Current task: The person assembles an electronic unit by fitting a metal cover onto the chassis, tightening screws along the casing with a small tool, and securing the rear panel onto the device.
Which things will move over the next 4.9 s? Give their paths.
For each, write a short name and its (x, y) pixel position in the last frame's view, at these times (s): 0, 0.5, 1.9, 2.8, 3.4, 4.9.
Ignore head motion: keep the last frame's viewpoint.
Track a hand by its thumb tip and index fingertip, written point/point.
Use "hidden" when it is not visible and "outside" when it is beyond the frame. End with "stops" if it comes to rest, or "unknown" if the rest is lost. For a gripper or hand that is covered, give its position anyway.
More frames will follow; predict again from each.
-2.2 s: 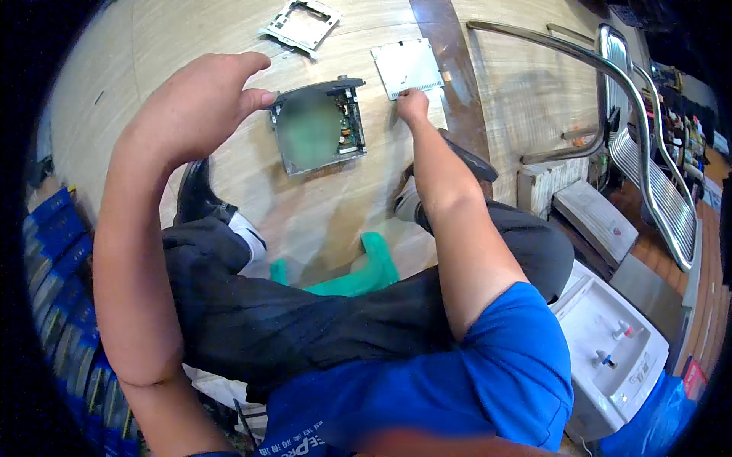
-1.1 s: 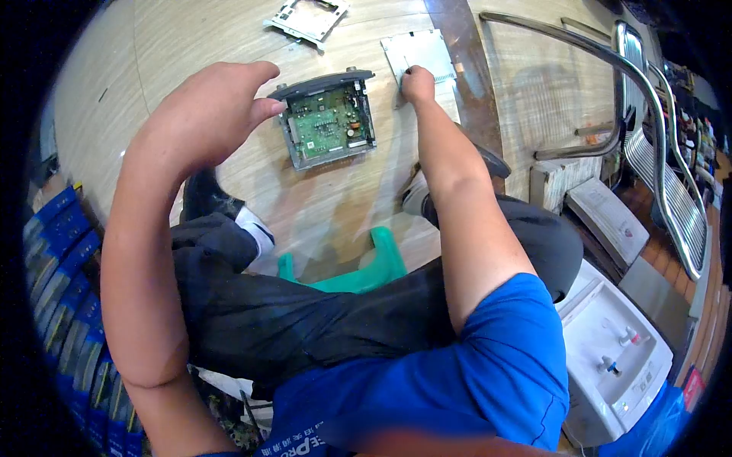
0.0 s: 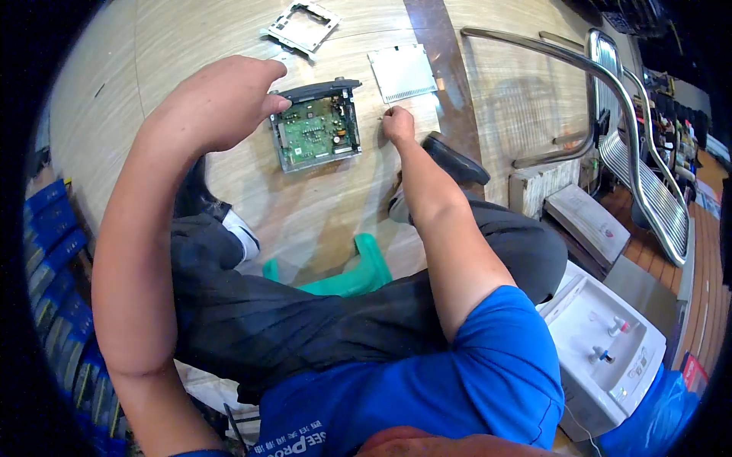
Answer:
gray metal cover: (403, 72) (403, 72) (409, 67) (334, 39) (236, 79) (273, 56)
small screwdriver: (387, 114) (391, 100) hidden (557, 141) (408, 85) (371, 74)
left hand: (275, 104)/(271, 77) (280, 104)/(276, 78) (256, 122)/(250, 97) (199, 50)/(261, 45) (147, 94)/(176, 70) (192, 84)/(205, 54)
right hand: (389, 114)/(387, 113) (391, 100)/(394, 98) (388, 81)/(390, 79) (550, 111)/(507, 141) (359, 127)/(353, 110) (346, 118)/(372, 54)

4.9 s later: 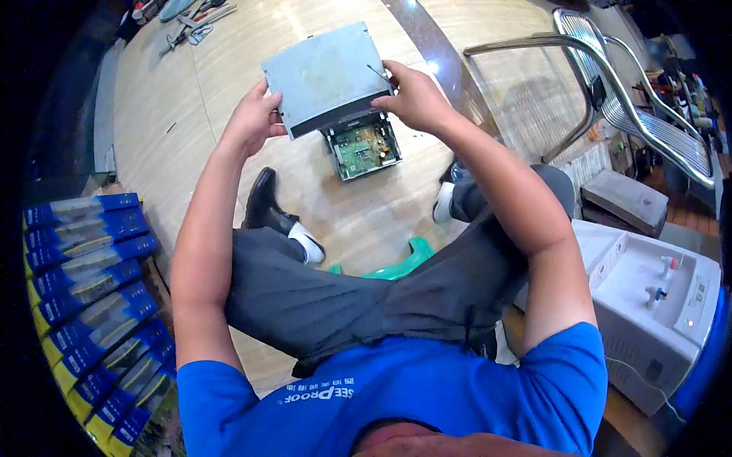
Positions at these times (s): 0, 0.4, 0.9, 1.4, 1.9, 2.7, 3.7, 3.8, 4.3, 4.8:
gray metal cover: (327, 79) (347, 120) (373, 152) (368, 145) (365, 145) (363, 145) (363, 146) (363, 145) (362, 142) (378, 152)
small screwdriver: (384, 78) (396, 122) (404, 157) (398, 152) (395, 150) (393, 151) (393, 152) (393, 152) (390, 151) hidden
left hand: (281, 92)/(284, 79) (309, 122)/(309, 120) (346, 162)/(342, 163) (340, 154)/(336, 153) (340, 154)/(335, 153) (337, 155)/(329, 153) (337, 152)/(331, 152) (337, 152)/(330, 152) (337, 137)/(317, 117) (343, 160)/(327, 155)
right hand: (375, 104)/(383, 68) (381, 149)/(389, 124) (412, 173)/(415, 151) (403, 169)/(408, 147) (401, 165)/(405, 145) (397, 166)/(401, 146) (396, 166)/(402, 146) (397, 166)/(402, 146) (395, 164)/(400, 146) (414, 144)/(410, 141)

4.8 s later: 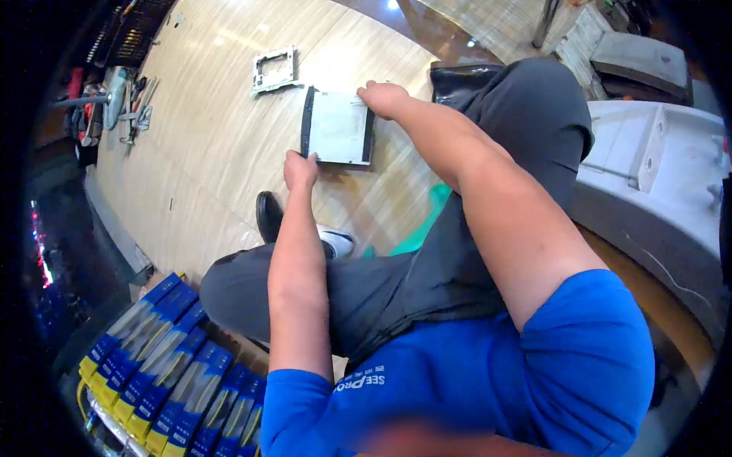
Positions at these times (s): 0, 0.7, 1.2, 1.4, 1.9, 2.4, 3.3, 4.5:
small screwdriver: hidden hidden (371, 110) (372, 110) (370, 109) (368, 108) (358, 109) (363, 135)
left hand: (313, 154)/(297, 157) (311, 158)/(311, 159) (316, 157)/(309, 146) (317, 157)/(310, 145) (318, 157)/(310, 144) (317, 158)/(308, 145) (316, 157)/(308, 147) (292, 131)/(280, 126)
right hand: (371, 100)/(367, 98) (380, 125)/(377, 126) (364, 122)/(365, 116) (364, 122)/(364, 118) (364, 122)/(373, 118) (363, 119)/(372, 117) (357, 118)/(366, 117) (351, 145)/(367, 150)

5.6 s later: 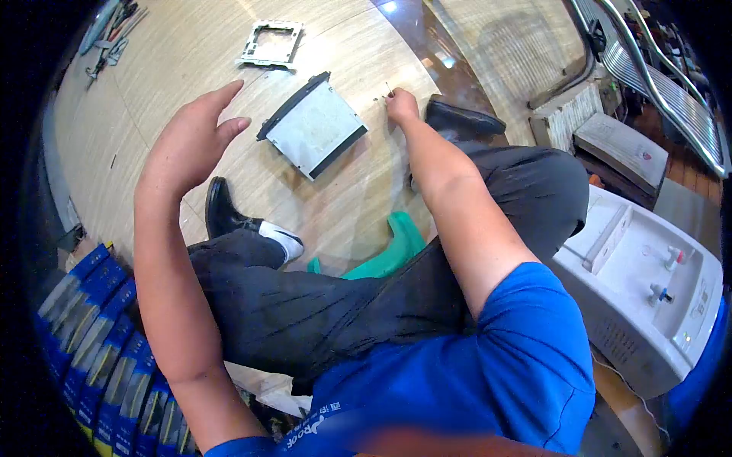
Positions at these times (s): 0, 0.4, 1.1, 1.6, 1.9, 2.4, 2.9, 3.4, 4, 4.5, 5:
small screwdriver: (390, 93) (384, 90) (175, 56) (217, 69) (222, 25) outside (277, 9) (264, 35) (314, 64) (340, 83) (335, 81)
left hand: (240, 118)/(236, 82) (246, 122)/(241, 84) (176, 64)/(196, 67) (221, 78)/(220, 105) (212, 30)/(230, 63) outside/(267, 19) (256, 13)/(268, 38) (251, 35)/(268, 59) (173, 22)/(193, 22) (134, 47)/(151, 41) (145, 45)/(161, 44)
right hand: (386, 98)/(390, 98) (384, 99)/(389, 97) (177, 81)/(191, 69) (226, 102)/(235, 83) (227, 49)/(229, 38) (262, 7)/outside (282, 22)/(290, 14) (261, 45)/(271, 41) (316, 78)/(324, 73) (339, 92)/(348, 88) (330, 91)/(338, 85)

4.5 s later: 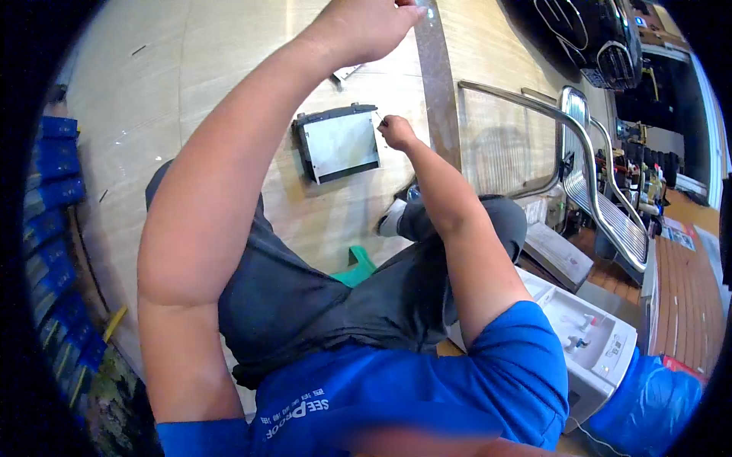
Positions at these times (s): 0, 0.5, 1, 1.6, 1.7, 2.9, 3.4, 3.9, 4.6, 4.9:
small screwdriver: (381, 121) (378, 117) (376, 115) (374, 116) (374, 116) (376, 118) (373, 118) (368, 116) (384, 108) (404, 99)
left hand: (421, 8)/(407, 9) (411, 9)/(397, 13) (407, 12)/(394, 13) (401, 11)/(387, 11) (401, 10)/(386, 11) (398, 13)/(383, 15) (400, 14)/(382, 16) (399, 18)/(381, 19) (390, 25)/(375, 22) (381, 19)/(365, 17)
right hand: (377, 127)/(383, 128) (370, 122)/(377, 122) (372, 120)/(376, 121) (372, 121)/(377, 121) (372, 121)/(377, 121) (371, 119)/(376, 122) (373, 122)/(377, 123) (374, 121)/(377, 121) (381, 114)/(386, 114) (410, 108)/(405, 98)

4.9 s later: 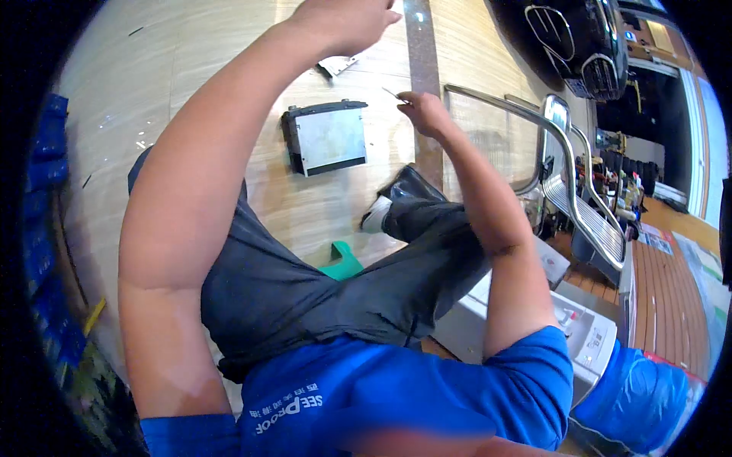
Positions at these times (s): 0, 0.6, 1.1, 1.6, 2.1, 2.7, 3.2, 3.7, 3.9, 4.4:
small screwdriver: (398, 97) (388, 118) (378, 116) stops
left hand: (398, 18)/(382, 14) (368, 64)/(355, 51) (378, 76)/(373, 57) (384, 77)/(379, 60) unknown
right hand: (403, 106)/(399, 96) (398, 122)/(395, 120) (390, 119)/(386, 118) (385, 120)/(383, 119) stops

